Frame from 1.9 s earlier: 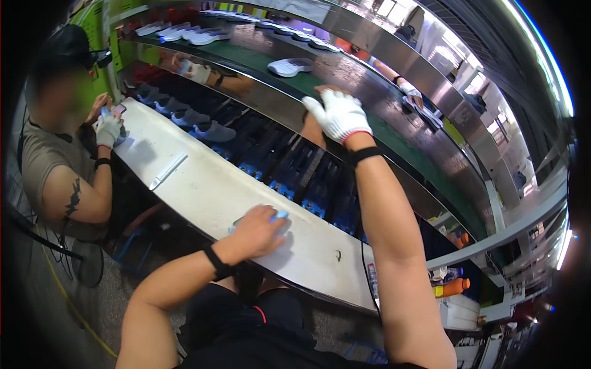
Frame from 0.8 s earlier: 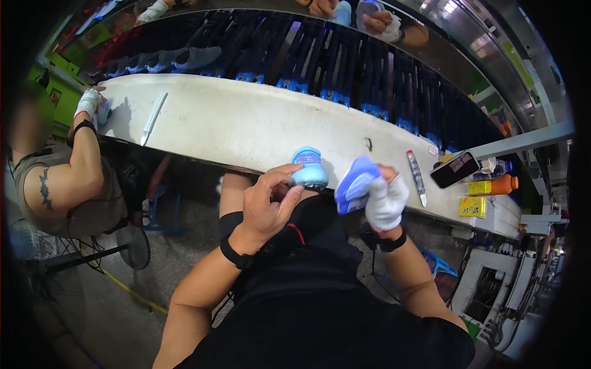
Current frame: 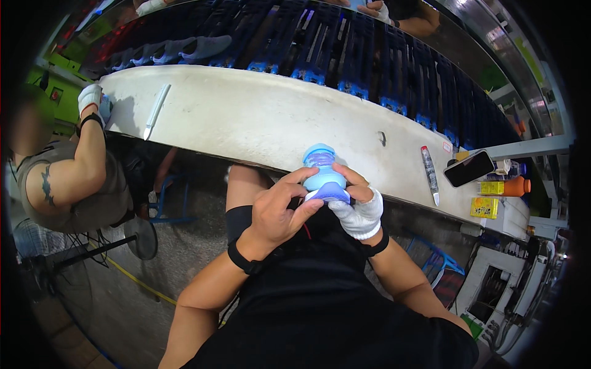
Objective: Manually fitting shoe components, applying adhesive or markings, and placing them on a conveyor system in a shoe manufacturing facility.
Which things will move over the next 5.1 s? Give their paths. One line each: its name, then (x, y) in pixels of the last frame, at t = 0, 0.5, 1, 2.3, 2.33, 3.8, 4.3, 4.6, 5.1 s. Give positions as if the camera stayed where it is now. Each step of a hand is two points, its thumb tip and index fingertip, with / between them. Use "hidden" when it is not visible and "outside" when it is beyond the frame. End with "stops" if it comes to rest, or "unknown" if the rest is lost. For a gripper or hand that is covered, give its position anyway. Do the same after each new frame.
light blue shoe upper on a last: (322, 168) (305, 169) (291, 173) (330, 175) (329, 176) (278, 160) (275, 139) (307, 141) (308, 160)
white and purple shoe sole: (329, 194) (303, 191) (293, 195) (340, 199) (339, 200) (300, 159) (302, 130) (322, 130) (320, 173)
left hand: (321, 200)/(303, 193) (297, 197)/(277, 185) (291, 210)/(281, 158) (325, 204)/(319, 194) (327, 205)/(320, 194) (283, 177)/(279, 134) (281, 162)/(267, 125) (302, 161)/(292, 125) (289, 178)/(297, 131)
right hand: (324, 205)/(340, 192) (297, 196)/(322, 191) (301, 201)/(312, 181) (324, 221)/(341, 179) (323, 221)/(340, 179) (313, 164)/(307, 128) (319, 107)/(307, 99) (330, 120)/(312, 108) (312, 179)/(323, 131)

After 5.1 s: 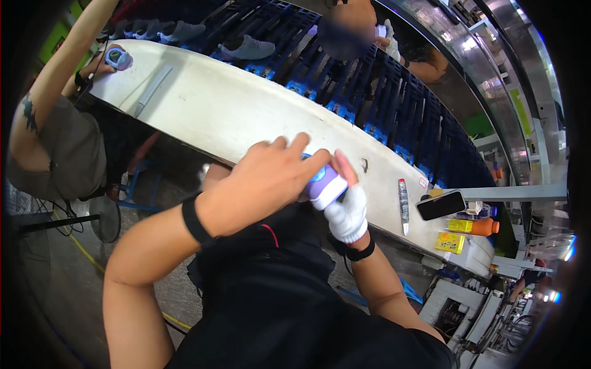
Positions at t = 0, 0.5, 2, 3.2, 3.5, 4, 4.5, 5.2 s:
light blue shoe upper on a last: (319, 179) (259, 203) hidden hidden hidden hidden hidden hidden
white and purple shoe sole: (331, 193) (270, 219) hidden hidden hidden hidden hidden hidden
light blue shoe upper on a last: (248, 49) (248, 49) (255, 50) (228, 123) (300, 143) (266, 192) (283, 176) (276, 174)
white and purple shoe sole: hidden hidden outside outside outside (365, 77) (284, 208) (278, 200)
left hand: (296, 192)/(316, 151) (257, 224)/(244, 189) (238, 69)/(239, 42) (288, 134)/(302, 114) (317, 161)/(334, 140) (271, 196)/(279, 180) (271, 207)/(261, 197) (270, 206)/(252, 198)
right hand: (319, 196)/(335, 155) (273, 218)/(281, 189) (395, 0)/(417, 10) outside outside (365, 91)/(391, 78) (293, 214)/(303, 201) (282, 209)/(303, 201)

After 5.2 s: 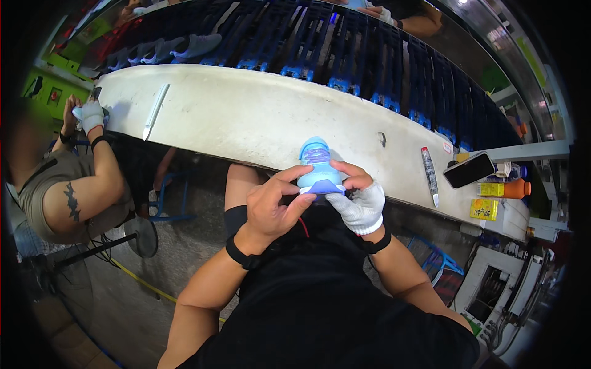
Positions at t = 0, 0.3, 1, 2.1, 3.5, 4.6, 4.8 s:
light blue shoe upper on a last: (318, 166) (305, 165) (281, 173) (331, 170) (278, 157) (311, 161) (276, 184)
white and purple shoe sole: (321, 188) (306, 189) (283, 191) (340, 192) (302, 143) (326, 154) (282, 200)
left hand: (314, 194)/(297, 190) (306, 204)/(295, 156) (272, 202)/(253, 168) (323, 194)/(319, 183) (288, 181)/(275, 142) (295, 183)/(298, 136) (277, 226)/(268, 165)
right hand: (325, 195)/(344, 185) (304, 198)/(326, 186) (293, 192)/(307, 179) (320, 204)/(340, 168) (290, 151)/(288, 122) (314, 153)/(314, 111) (285, 202)/(298, 156)

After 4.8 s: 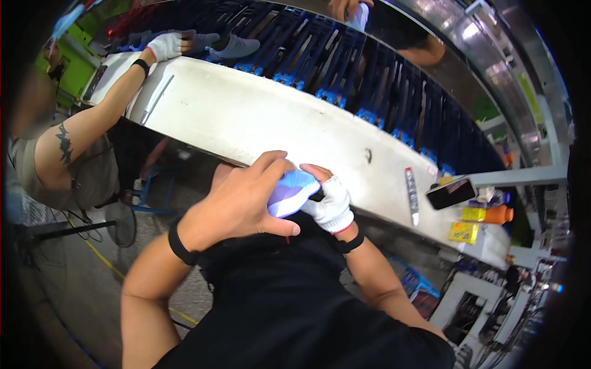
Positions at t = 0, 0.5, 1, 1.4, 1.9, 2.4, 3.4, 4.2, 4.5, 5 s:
light blue shoe upper on a last: (292, 187) (271, 181) (279, 180) hidden hidden hidden hidden hidden hidden hidden
white and purple shoe sole: (295, 203) (280, 198) (293, 197) (531, 50) hidden hidden hidden hidden hidden hidden
light blue shoe upper on a last: (235, 47) (235, 47) (235, 47) (235, 47) (235, 47) (238, 49) (220, 136) (223, 140) (212, 124) (217, 118)
white and purple shoe sole: hidden hidden hidden outside outside outside outside outside outside (327, 167)
left hand: (288, 226)/(287, 169) (263, 205)/(242, 183) (268, 203)/(249, 175) (257, 132)/(250, 132) (252, 108)/(247, 100) (248, 52)/(235, 37) (241, 157)/(228, 126) (250, 166)/(231, 130) (258, 162)/(255, 143) (227, 140)/(219, 117)
right hand: (293, 206)/(310, 166) (285, 205)/(293, 174) (287, 204)/(314, 153) unknown

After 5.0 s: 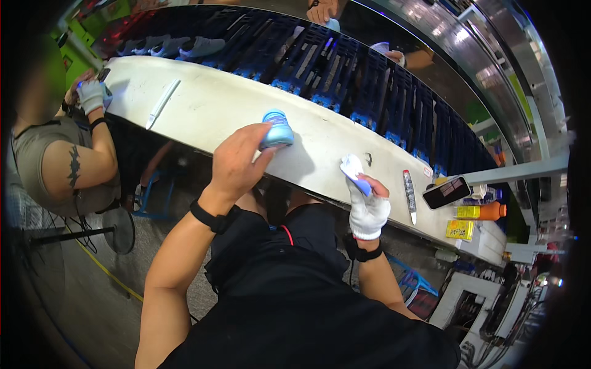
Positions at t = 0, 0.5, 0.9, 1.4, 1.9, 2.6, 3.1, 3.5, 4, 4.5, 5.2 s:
light blue shoe upper on a last: (276, 130) (312, 167) (305, 172) (305, 173) (295, 166) (276, 177) (318, 173) (316, 177) (300, 184) (297, 182) (264, 150)
white and purple shoe sole: (356, 174) (354, 191) (306, 197) (309, 194) (293, 182) (278, 196) (322, 191) (326, 196) (310, 210) (309, 202) (296, 150)
left hand: (271, 150)/(268, 128) (301, 186)/(302, 173) (297, 200)/(285, 193) (301, 201)/(284, 194) (282, 189)/(267, 180) (271, 206)/(261, 167) (298, 201)/(305, 176) (309, 205)/(306, 193) (303, 215)/(287, 201) (276, 195)/(279, 163) (272, 177)/(264, 140)
right hand: (350, 188)/(363, 179) (364, 196)/(368, 184) (306, 207)/(318, 193) (306, 207)/(325, 193) (291, 196)/(312, 191) (285, 200)/(298, 188) (302, 212)/(327, 167) (305, 213)/(327, 179) (298, 226)/(310, 199) (363, 164)/(339, 166) (318, 133)/(304, 125)

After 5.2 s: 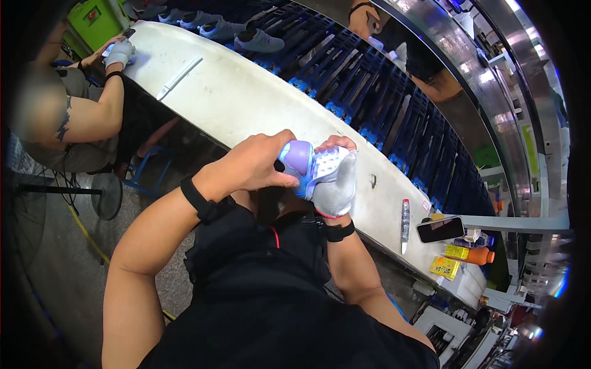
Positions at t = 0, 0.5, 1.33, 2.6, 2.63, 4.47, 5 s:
light blue shoe upper on a last: (297, 161) (342, 179) (270, 182) hidden hidden hidden hidden
white and purple shoe sole: (325, 167) (354, 177) (284, 197) hidden hidden hidden hidden
left hand: (293, 186)/(292, 148) (329, 194)/(331, 165) (264, 212)/(254, 174) (279, 100)/(280, 81) (279, 93)/(281, 73) (237, 123)/(229, 126) (216, 81)/(214, 76)
right hand: (351, 156)/(337, 144) (367, 160)/(348, 138) (281, 199)/(295, 168) unknown

